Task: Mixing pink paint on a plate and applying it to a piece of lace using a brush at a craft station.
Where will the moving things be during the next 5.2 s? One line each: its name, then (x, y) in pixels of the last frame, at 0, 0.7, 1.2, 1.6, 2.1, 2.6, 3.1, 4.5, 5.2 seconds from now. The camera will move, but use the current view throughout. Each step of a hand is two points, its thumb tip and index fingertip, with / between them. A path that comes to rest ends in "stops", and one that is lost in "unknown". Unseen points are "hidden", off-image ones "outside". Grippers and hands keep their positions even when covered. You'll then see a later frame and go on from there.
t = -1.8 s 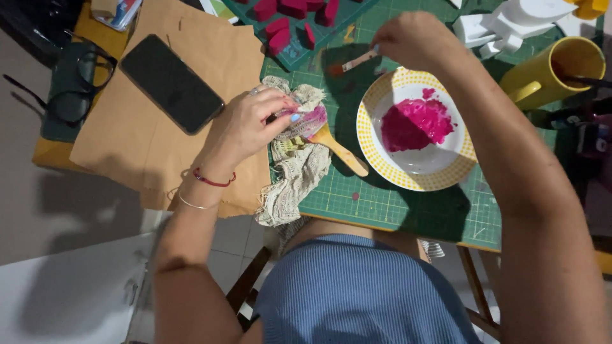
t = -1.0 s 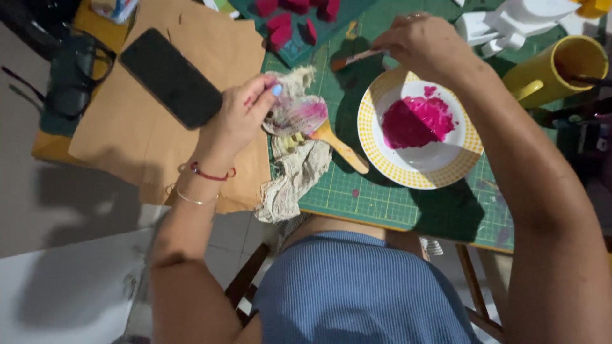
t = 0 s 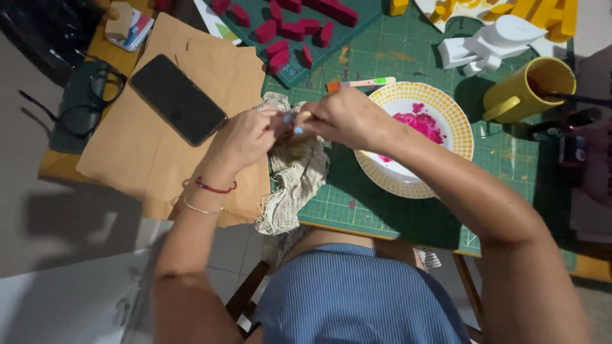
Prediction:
wide paintbrush with wooden handle: (300, 124) (309, 120) (307, 127) (308, 132) (316, 123) (316, 138) (319, 130) (310, 132) (317, 151)
left hand: (277, 129)/(272, 138) (282, 115)/(275, 132) (286, 109)/(291, 122) (286, 110)/(286, 128) (287, 112)/(289, 127) (287, 110)/(294, 122) (286, 110)/(294, 123) (289, 113)/(292, 115) (290, 121)/(290, 119)
right hand: (300, 131)/(308, 128) (307, 128)/(305, 127) (299, 137)/(312, 132) (297, 142)/(310, 137) (302, 133)/(313, 131) (307, 147)/(319, 144) (307, 145)/(315, 141) (303, 138)/(325, 135) (325, 163)/(317, 154)

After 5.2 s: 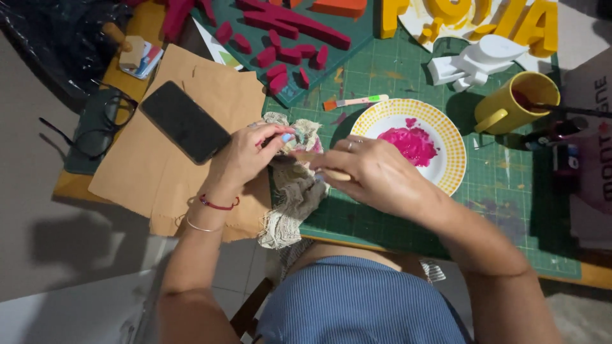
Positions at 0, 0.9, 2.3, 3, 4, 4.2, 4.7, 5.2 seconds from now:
wide paintbrush with wooden handle: (314, 165) (312, 166) (321, 157) (322, 155) (313, 168) (310, 179) (308, 172) (319, 174)
right hand: (322, 176)/(313, 168) (317, 183)/(325, 183) (320, 155)/(320, 150) (319, 157)/(323, 153) (320, 183)/(317, 182) (313, 190)/(314, 188) (309, 190)/(320, 188) (324, 196)/(329, 196)

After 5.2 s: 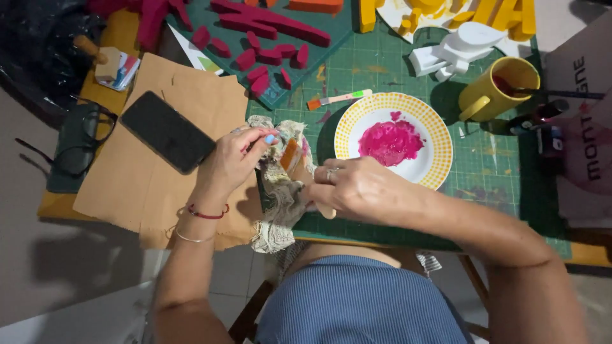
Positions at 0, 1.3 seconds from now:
wide paintbrush with wooden handle: (304, 176) (301, 153)
right hand: (311, 198)/(316, 197) (298, 147)/(300, 153)

